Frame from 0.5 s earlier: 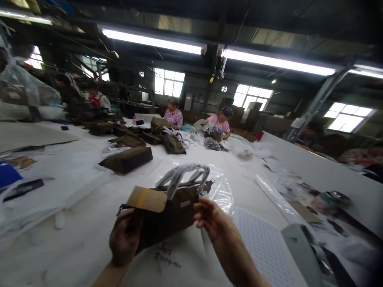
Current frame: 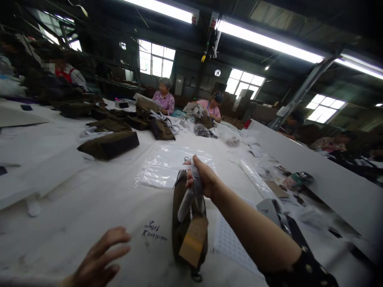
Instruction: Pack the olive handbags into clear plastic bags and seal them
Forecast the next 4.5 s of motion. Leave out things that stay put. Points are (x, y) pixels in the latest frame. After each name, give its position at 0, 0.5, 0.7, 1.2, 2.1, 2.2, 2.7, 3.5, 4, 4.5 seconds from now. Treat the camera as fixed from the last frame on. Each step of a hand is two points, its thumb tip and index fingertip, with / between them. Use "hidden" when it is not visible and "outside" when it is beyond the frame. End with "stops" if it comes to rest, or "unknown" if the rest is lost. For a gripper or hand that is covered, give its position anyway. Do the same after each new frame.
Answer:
olive handbag with white-wrapped handles: (188, 219) (168, 229) (176, 239) (180, 236) (178, 233) (177, 232) (176, 238) (180, 218) (180, 216) (185, 198)
clear plastic bag: (168, 167) (168, 167) (168, 167) (168, 167) (168, 167) (168, 167) (168, 167) (168, 167) (168, 167) (180, 158)
left hand: (116, 262)/(130, 251) (136, 226)/(148, 209) (142, 253)/(155, 235) (148, 250)/(160, 234) (148, 245)/(148, 219) (148, 240)/(148, 217) (145, 252)/(149, 226) (176, 207)/(177, 188) (172, 203)/(175, 188) (165, 175)/(167, 171)
right hand: (193, 155)/(186, 164) outside outside outside (204, 221)/(207, 225) (207, 212)/(209, 212) (200, 221)/(208, 205) (185, 214)/(187, 195) (185, 212)/(188, 193) (180, 180)/(176, 176)

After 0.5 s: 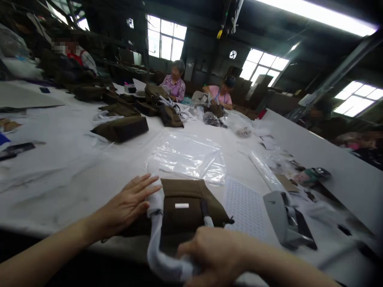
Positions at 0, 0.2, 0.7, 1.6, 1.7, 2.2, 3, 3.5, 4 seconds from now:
olive handbag with white-wrapped handles: (177, 207) (183, 218) (186, 215) (185, 213) (184, 212) (182, 217) (187, 200) (187, 198) (192, 183)
left hand: (148, 202)/(158, 188) (153, 226)/(164, 212) (157, 223)/(169, 211) (158, 220)/(158, 198) (158, 216)/(157, 196) (155, 225)/(159, 204) (183, 190)/(185, 173) (180, 186)/(183, 172) (173, 160)/(175, 157)
right hand: (185, 280)/(182, 270) outside/(186, 278) (219, 272)/(215, 269) (211, 205)/(213, 208) (214, 197)/(215, 197) (206, 204)/(215, 190) (192, 197)/(195, 179) (192, 195)/(195, 178) (188, 166)/(183, 162)

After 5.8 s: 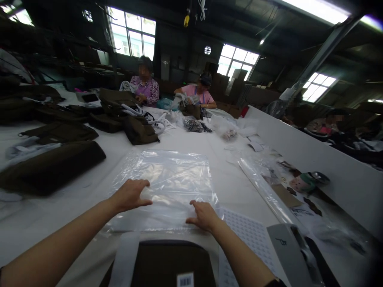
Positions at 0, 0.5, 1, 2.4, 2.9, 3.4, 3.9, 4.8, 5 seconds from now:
olive handbag with white-wrapped handles: (168, 268) (168, 268) (168, 268) (168, 268) (168, 268) outside outside outside (116, 276)
clear plastic bag: (165, 191) (166, 192) (165, 194) hidden hidden outside outside outside (113, 259)
left hand: (150, 197)/(148, 188) (141, 188)/(141, 191) (138, 206)/(128, 205) unknown
right hand: (189, 217)/(191, 207) (203, 212)/(202, 211) (207, 217)/(204, 219) unknown

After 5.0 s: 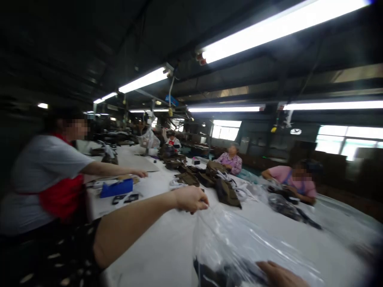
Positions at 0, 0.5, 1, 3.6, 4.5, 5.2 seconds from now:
olive handbag with white-wrapped handles: (230, 276) outside outside outside stops
clear plastic bag: (239, 251) outside outside outside stops
left hand: (206, 209)/(206, 209) (209, 206)/(206, 206) (191, 183)/(192, 182) outside outside outside
right hand: outside/(251, 270) outside/(277, 251) outside unknown

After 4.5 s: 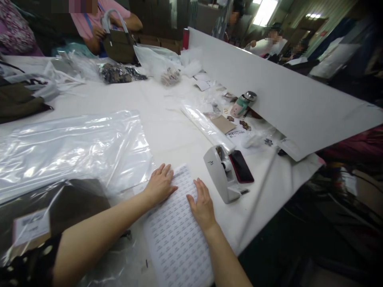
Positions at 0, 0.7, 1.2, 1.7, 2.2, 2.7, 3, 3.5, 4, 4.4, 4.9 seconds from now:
olive handbag with white-wrapped handles: (57, 214) (57, 214) (57, 214) (57, 214) (57, 214) (57, 214) (57, 214) (57, 214) (57, 214) (57, 214) (80, 232)
clear plastic bag: (72, 239) (72, 239) (72, 239) (72, 239) (72, 239) (72, 239) (72, 239) (72, 239) (72, 239) (72, 239) (65, 280)
white sheet of sticker labels: (177, 233) (168, 227) (171, 236) (166, 246) (171, 249) (173, 249) (173, 249) (171, 244) stops
small white sticker label: hidden hidden hidden hidden hidden hidden (189, 203) (194, 199) (161, 205) (8, 277) outside
left hand: (176, 186)/(174, 172) (179, 182)/(181, 183) (178, 188)/(187, 177) (180, 194)/(187, 182) (180, 198)/(188, 186) (186, 196)/(190, 188) (183, 198)/(189, 193) (176, 170)/(174, 151) (34, 232)/(60, 201) unknown
right hand: (191, 192)/(194, 178) (192, 188)/(191, 182) (186, 199)/(182, 189) (187, 203)/(184, 196) (186, 207)/(184, 205) (188, 207)/(188, 208) (189, 208)/(189, 201) (195, 199)/(196, 202) (159, 212)/(164, 210) outside/(20, 286) unknown

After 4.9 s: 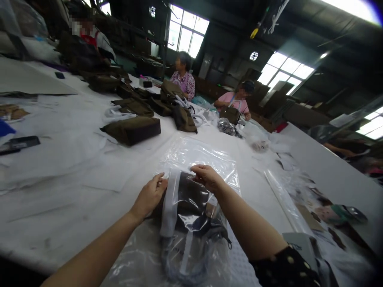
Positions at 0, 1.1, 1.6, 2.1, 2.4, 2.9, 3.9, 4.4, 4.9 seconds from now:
olive handbag with white-wrapped handles: (189, 207) (188, 203) (192, 201) (201, 189) (201, 199) (197, 229) (204, 171) (191, 198) (191, 200)
clear plastic bag: (183, 230) (186, 228) (186, 237) (192, 189) (197, 181) (191, 201) (199, 157) (181, 209) (188, 213)
small white sticker label: (189, 170) (178, 174) (180, 173) hidden hidden hidden hidden hidden hidden
left hand: (168, 183)/(166, 175) (179, 193)/(179, 182) (125, 241)/(124, 229) unknown
right hand: (190, 169)/(193, 172) (178, 174)/(182, 176) (141, 229)/(131, 209) (141, 232)/(145, 222) (288, 164)/(270, 167) (294, 224)/(282, 211) (325, 177)/(324, 179) (257, 253)/(244, 250) (175, 277)/outside

